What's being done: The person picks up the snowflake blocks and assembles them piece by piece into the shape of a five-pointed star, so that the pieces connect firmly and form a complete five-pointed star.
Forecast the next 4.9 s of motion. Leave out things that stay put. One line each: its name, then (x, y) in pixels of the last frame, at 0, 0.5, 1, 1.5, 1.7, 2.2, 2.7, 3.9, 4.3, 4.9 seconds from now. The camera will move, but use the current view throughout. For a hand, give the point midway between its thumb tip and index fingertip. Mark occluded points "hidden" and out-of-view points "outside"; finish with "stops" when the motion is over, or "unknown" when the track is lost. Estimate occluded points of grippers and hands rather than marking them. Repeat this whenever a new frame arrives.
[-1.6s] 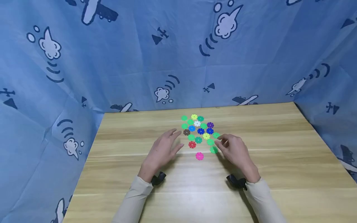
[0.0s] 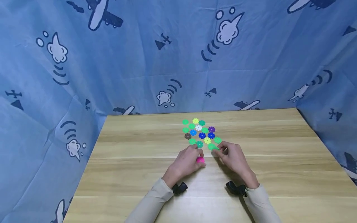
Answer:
pink snowflake block: (200, 160) (201, 160) (199, 159) (198, 147) (200, 143) (201, 147) (200, 146) (197, 142) (193, 138) (192, 137)
light green snowflake block: (215, 149) (215, 147) (215, 146) (212, 145) (211, 142) (208, 145) (206, 145) (204, 139) (199, 135) (197, 133)
left hand: (210, 161) (207, 160) (205, 160) (206, 150) (207, 145) (207, 148) (205, 146) (206, 144) (202, 140) (201, 139)
right hand: (221, 152) (220, 150) (220, 149) (217, 148) (216, 146) (215, 146) (213, 145) (217, 139) (219, 144) (219, 147)

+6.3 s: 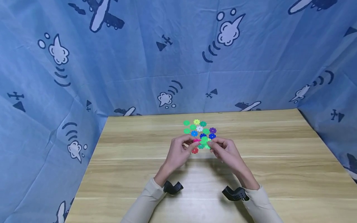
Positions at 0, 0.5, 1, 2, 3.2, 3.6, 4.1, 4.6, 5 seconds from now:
pink snowflake block: (197, 140) (199, 143) (201, 146) (173, 139) hidden (159, 144) stops
light green snowflake block: (204, 138) (206, 142) (208, 144) (178, 138) hidden (163, 139) stops
light green snowflake block: (206, 144) (207, 145) (208, 148) (177, 141) (166, 143) stops
left hand: (206, 143) (208, 145) (209, 147) (180, 139) (182, 144) (201, 148) stops
right hand: (214, 145) (214, 145) (213, 146) (223, 142) (225, 140) stops

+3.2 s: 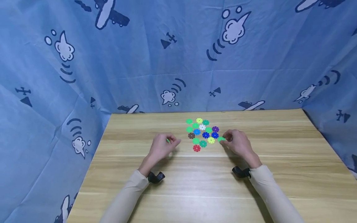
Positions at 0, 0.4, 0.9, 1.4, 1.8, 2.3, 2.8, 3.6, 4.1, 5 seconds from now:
light green snowflake block: (221, 139) (222, 140) (222, 140) (222, 141) (222, 141) (222, 138) (213, 132) (207, 139) (204, 139) (204, 134)
red snowflake block: (196, 148) (197, 147) (197, 147) (197, 148) (198, 144) (196, 139) (199, 135) (201, 139) (200, 139) (198, 135)
left hand: (184, 142) (204, 147) (203, 149) (204, 149) (204, 147) (202, 140) (205, 136) (209, 140) (206, 139) (205, 138)
right hand: (228, 139) (229, 140) (229, 141) (229, 141) (229, 142) (228, 141) (220, 135) (215, 139) (212, 139) (220, 135)

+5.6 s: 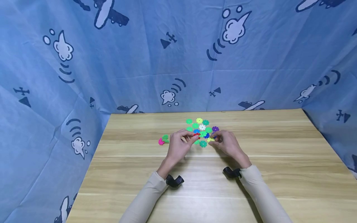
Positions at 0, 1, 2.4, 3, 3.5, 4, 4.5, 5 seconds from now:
light green snowflake block: (204, 133) (203, 134) hidden hidden hidden (176, 143) (168, 147) (170, 141)
red snowflake block: (197, 135) (196, 136) (199, 140) (199, 141) (199, 139) (173, 144) (162, 148) (165, 143)
yellow snowflake block: (211, 140) (212, 130) (203, 138) (202, 138) (203, 138) (176, 138) (165, 142) (168, 137)
left hand: (204, 137) (203, 138) (206, 140) (205, 141) (206, 140) (179, 141) (167, 144) (170, 139)
right hand: (217, 141) (219, 133) (211, 138) (210, 140) (211, 138) (215, 134) stops

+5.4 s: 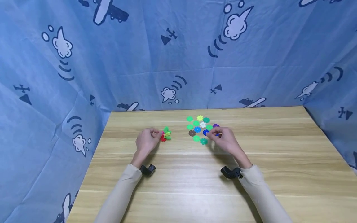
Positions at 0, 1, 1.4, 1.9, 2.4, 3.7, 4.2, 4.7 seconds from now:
teal snowflake block: (204, 141) (205, 142) (207, 139) (209, 135) (209, 135) (205, 134) (203, 134) (203, 136)
left hand: (168, 133) (202, 137) (203, 137) (204, 138) (202, 140) (206, 135) stops
right hand: (214, 135) (212, 143) (214, 140) (217, 137) (217, 138) (214, 135) (210, 135) (211, 137)

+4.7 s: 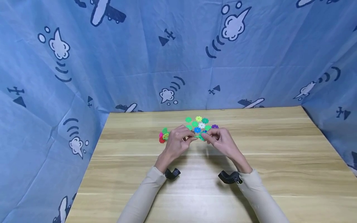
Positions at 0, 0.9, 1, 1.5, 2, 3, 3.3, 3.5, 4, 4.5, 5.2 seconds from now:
teal snowflake block: (202, 137) (202, 138) (202, 137) (202, 138) (202, 138) (198, 127) (198, 127) (199, 127) (199, 128) (199, 127) (202, 128)
light green snowflake block: (197, 137) (198, 137) (198, 137) (198, 138) (198, 138) (194, 128) (194, 129) (195, 129) (195, 129) (196, 129) (198, 131)
dark blue snowflake block: hidden hidden hidden hidden hidden (215, 132) (215, 133) (215, 134) (209, 129) (205, 129) (204, 133)
right hand: (210, 138) (211, 140) (211, 139) (211, 140) (211, 141) (221, 133) (220, 135) (221, 135) (215, 133) (212, 132) (212, 134)

